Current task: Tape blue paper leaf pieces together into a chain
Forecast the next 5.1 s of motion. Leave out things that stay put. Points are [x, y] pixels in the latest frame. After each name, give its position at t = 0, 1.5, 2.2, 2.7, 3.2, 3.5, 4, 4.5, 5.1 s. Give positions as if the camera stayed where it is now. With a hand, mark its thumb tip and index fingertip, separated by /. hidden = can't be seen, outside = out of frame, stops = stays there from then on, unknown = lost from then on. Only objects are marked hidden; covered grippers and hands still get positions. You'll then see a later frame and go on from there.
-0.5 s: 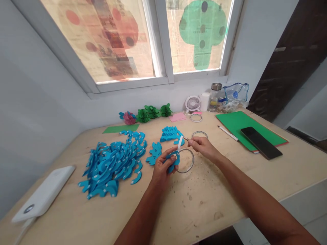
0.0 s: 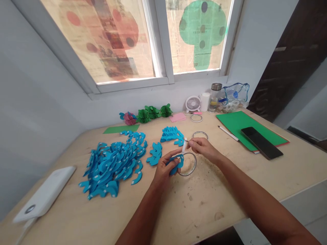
right hand: [189, 142]/[188, 150] [189, 142]/[195, 147] [188, 144]/[188, 151] [188, 144]/[188, 151] [187, 144]/[189, 151] [187, 144]/[192, 152] stops

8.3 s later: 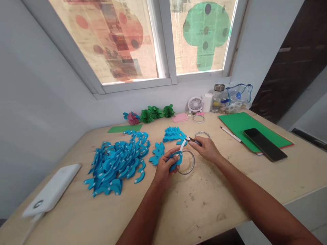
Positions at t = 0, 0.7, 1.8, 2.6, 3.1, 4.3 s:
thin roll of white tape: [185, 162] [188, 166] [188, 172] [187, 162] [188, 162] [202, 147]
small thread snips: [194, 141] [198, 137] [196, 140] [195, 140] [194, 142] [185, 150]
blue paper leaf piece: [177, 161] [179, 163] [176, 165] [176, 160] [175, 160] [176, 153]
left hand: [180, 157]/[179, 147] [182, 160]/[184, 151] [179, 161]/[184, 155] [179, 156]/[182, 156] [178, 157]/[179, 158] [176, 155]/[173, 147]
right hand: [190, 143]/[197, 149] [192, 143]/[193, 145] [196, 144]/[197, 145] [189, 149]/[188, 140] [188, 151]/[187, 142] [185, 154]/[184, 162]

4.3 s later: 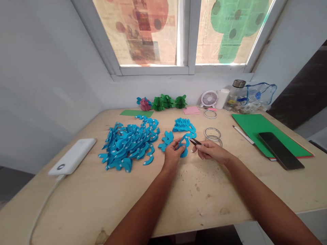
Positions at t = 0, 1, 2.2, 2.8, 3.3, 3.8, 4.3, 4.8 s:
left hand: [186, 146]/[183, 138] [188, 146]/[183, 137] [191, 146]/[189, 147] [191, 146]/[190, 147] [192, 145]/[191, 149] [193, 146]/[191, 149] [193, 149]/[191, 151] [190, 148]/[189, 152]
right hand: [196, 146]/[193, 153] [191, 151]/[192, 154] [192, 148]/[194, 152] stops

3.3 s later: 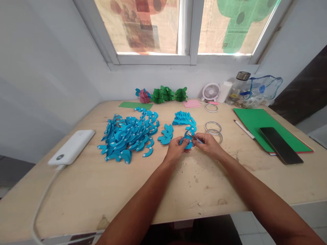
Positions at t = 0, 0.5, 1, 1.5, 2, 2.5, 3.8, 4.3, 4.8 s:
small thread snips: [195, 139] [195, 139] [195, 139] [195, 138] [196, 137] [198, 133] [203, 131] [202, 131] [203, 133]
blue paper leaf piece: [189, 142] [189, 142] [189, 142] [188, 141] [189, 138] [192, 136] [182, 138] [135, 129] hidden
left hand: [192, 139]/[190, 143] [193, 139]/[191, 143] [193, 143]/[191, 144] [190, 141]/[188, 145] [192, 139]/[190, 141] [185, 133]/[190, 133] [182, 135]/[180, 132] [135, 129]/[138, 126] [168, 146]/[168, 142]
right hand: [193, 142]/[194, 146] [193, 144]/[194, 146] [195, 144]/[196, 146] [194, 143]/[195, 145] [193, 140]/[192, 142] [195, 138]/[198, 142] [197, 133]/[197, 137] stops

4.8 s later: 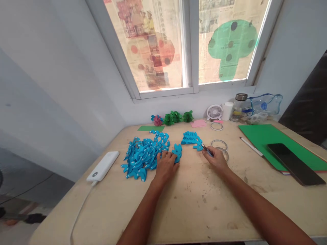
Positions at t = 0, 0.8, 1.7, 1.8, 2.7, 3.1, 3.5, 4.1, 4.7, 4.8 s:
small thread snips: [208, 151] [204, 154] [206, 151] [206, 153] [201, 154] [200, 154] [199, 155] stops
blue paper leaf piece: hidden [175, 157] [195, 161] [196, 162] [193, 163] [190, 162] stops
left hand: [177, 164]/[178, 160] [174, 161]/[176, 159] [193, 167]/[195, 165] [194, 168]/[196, 166] [191, 152]/[189, 149] [190, 154]/[192, 154] [191, 155]/[194, 152] [193, 154]/[192, 154] [190, 152]/[189, 153] [189, 152]/[188, 152]
right hand: [203, 152]/[204, 155] [201, 156]/[202, 158] [200, 152]/[200, 156] [200, 152]/[201, 156] [200, 158]/[199, 152] [199, 157]/[199, 152] [198, 159]/[198, 153] stops

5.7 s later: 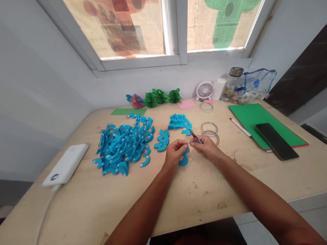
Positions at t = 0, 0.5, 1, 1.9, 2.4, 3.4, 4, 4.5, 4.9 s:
blue paper leaf piece: [184, 157] [190, 158] [191, 154] [187, 151] [185, 147] [185, 145] [183, 146] [183, 145] [182, 151]
left hand: [189, 145]/[187, 146] [193, 149]/[191, 148] [193, 149]/[188, 140] [187, 145]/[181, 139] [185, 145]/[180, 137] [184, 145]/[179, 137] [181, 145]/[180, 138] [181, 144]/[176, 137] [182, 143]/[175, 136]
right hand: [190, 143]/[191, 146] [192, 140]/[193, 139] [193, 141]/[194, 138] [191, 142]/[190, 138] [188, 143]/[187, 143] [188, 144]/[185, 147] [187, 146]/[183, 146] [188, 145]/[183, 144] [190, 140]/[187, 139]

